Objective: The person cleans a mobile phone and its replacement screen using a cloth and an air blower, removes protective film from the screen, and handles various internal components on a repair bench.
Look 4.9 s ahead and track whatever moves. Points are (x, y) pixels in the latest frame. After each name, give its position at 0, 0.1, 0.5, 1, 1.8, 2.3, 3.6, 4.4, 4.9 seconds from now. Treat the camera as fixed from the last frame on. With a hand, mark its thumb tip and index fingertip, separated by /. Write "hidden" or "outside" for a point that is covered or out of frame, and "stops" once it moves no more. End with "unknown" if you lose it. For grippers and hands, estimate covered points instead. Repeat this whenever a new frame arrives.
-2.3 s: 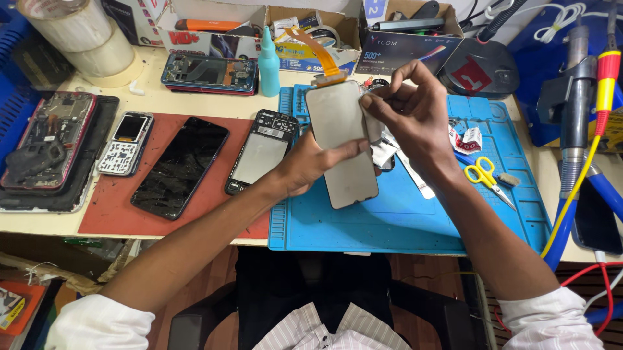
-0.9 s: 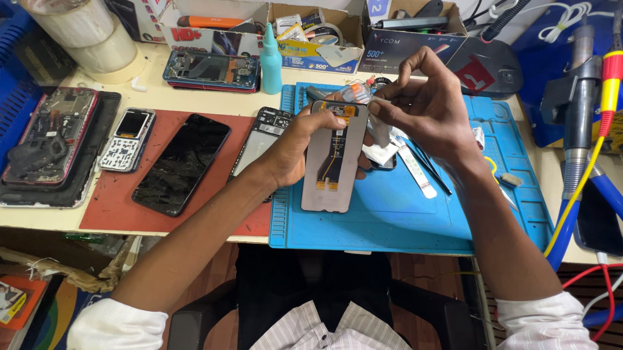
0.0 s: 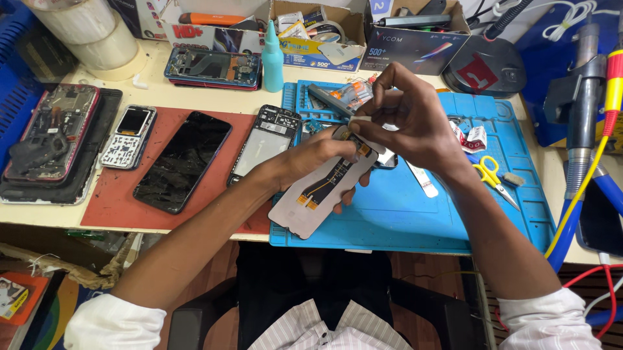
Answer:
phone replacement screen with orange flex cable: (322, 183) (323, 185) (320, 181) (321, 167) (335, 169) (330, 168) (328, 143) (339, 184) (360, 185)
small white cleaning cloth: (360, 123) (356, 121) (380, 146) (393, 139) hidden hidden hidden hidden (403, 156)
left hand: (355, 153)/(368, 160) (357, 155)/(368, 170) (352, 151)/(365, 151) (346, 126)/(360, 134) (329, 83)/(372, 113) (316, 82)/(364, 111) (323, 81)/(328, 97) (284, 99)/(276, 94) (263, 142)/(247, 143)
right hand: (356, 127)/(379, 103) (352, 126)/(375, 102) (363, 129)/(382, 107) (381, 125)/(381, 115) (355, 108)/(355, 95) (351, 122)/(350, 99) (344, 125)/(346, 115) (375, 167)/(364, 171) (389, 153)/(377, 160)

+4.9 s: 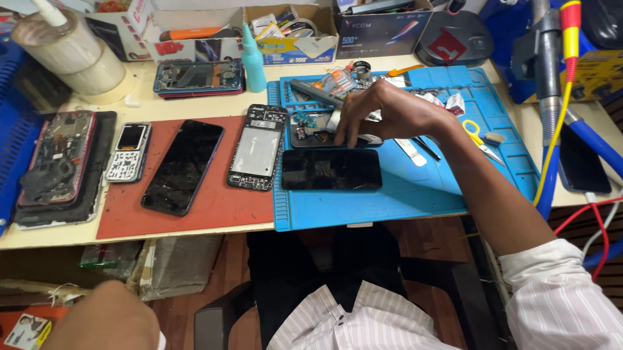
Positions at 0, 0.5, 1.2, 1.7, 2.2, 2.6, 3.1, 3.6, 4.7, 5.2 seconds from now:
teal squeeze bottle: (253, 65) (253, 65) (253, 65) (253, 65) (246, 52) (277, 52) (322, 90) (319, 95) (352, 112) (381, 124)
small white cleaning cloth: (370, 134) (367, 127) (359, 127) (353, 119) stops
left hand: (234, 140)/(220, 143) (321, 139)/(305, 137) (355, 200)/(337, 152) (362, 185)/(336, 149) (265, 60)/(224, 28) (286, 57)/(271, 48) (333, 95)/(318, 79) (333, 98)/(315, 89) (231, 45)/(287, 69) (233, 39)/(281, 66)
right hand: (361, 135)/(350, 143) (373, 115)/(361, 111) (350, 115)/(347, 97) (354, 101)/(347, 89) (348, 89)/(344, 81) (340, 80)/(338, 67) (333, 85)/(325, 72) (332, 92)/(325, 76) (356, 132)/(343, 104) (383, 144)/(364, 119)

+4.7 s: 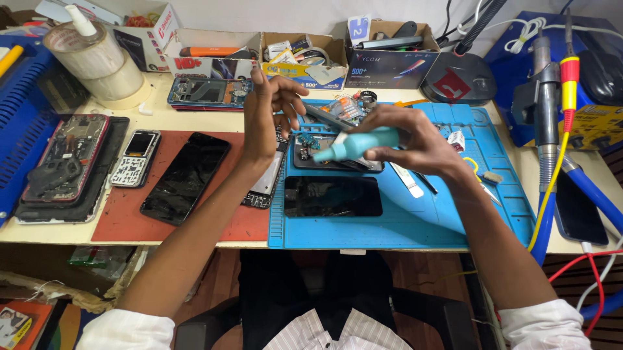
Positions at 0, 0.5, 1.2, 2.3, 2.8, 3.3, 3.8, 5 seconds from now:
teal squeeze bottle: (362, 145) (389, 158) (384, 161) (251, 70) (236, 92) (235, 101) stops
small white cleaning cloth: (359, 150) (359, 150) (359, 150) (359, 150) (359, 150) (358, 146) (340, 131) (340, 127)
left hand: (255, 74)/(304, 98) (257, 69)/(298, 94) (266, 72)/(303, 98) (265, 75)/(249, 60) (243, 86)/(231, 71) (310, 95)/(308, 91) (331, 114)/(329, 103) (333, 114)/(336, 115)
right hand: (364, 162)/(354, 135) (390, 176)/(373, 151) (384, 178)/(367, 153) (373, 98)/(366, 90) (376, 121)/(363, 110) (356, 132)/(352, 125) (352, 110)/(347, 103) (345, 116)/(343, 117)

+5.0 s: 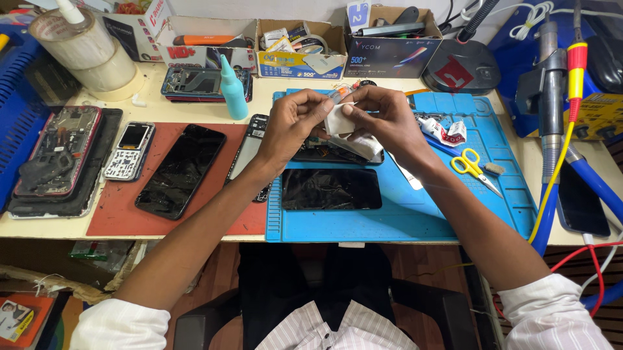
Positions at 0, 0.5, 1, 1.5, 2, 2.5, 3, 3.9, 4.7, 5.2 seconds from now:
phone replacement screen with orange flex cable: (331, 189) (331, 189) (331, 189) (331, 189) (331, 189) (331, 189) (326, 191) (335, 155) (335, 141) (330, 138)
small white cleaning cloth: (339, 120) (336, 110) (336, 112) (341, 114) (337, 112) (340, 121) (356, 128) (381, 100) (356, 95) (356, 94)
left hand: (332, 107)/(335, 108) (333, 120)/(333, 107) (332, 119)/(332, 106) (331, 114)/(336, 110) (325, 109)/(331, 107) (336, 125)/(325, 118) (349, 207)/(331, 166) (351, 174)/(336, 140) (308, 80)/(362, 98) (300, 83)/(352, 96)
right hand: (344, 109)/(342, 110) (343, 113)/(340, 111) (340, 121)/(338, 107) (353, 119)/(345, 115) (348, 114)/(344, 113) (341, 125)/(340, 115) (354, 130)/(356, 125) (384, 101)/(382, 99) (357, 94)/(357, 91) (356, 95)/(357, 91)

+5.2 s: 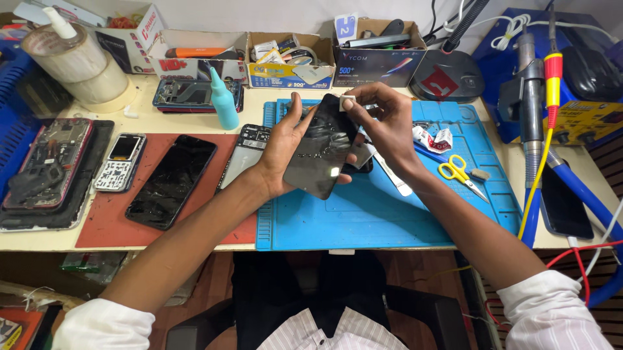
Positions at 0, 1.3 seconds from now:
right hand: (346, 103)/(348, 100) (321, 153)/(313, 150)

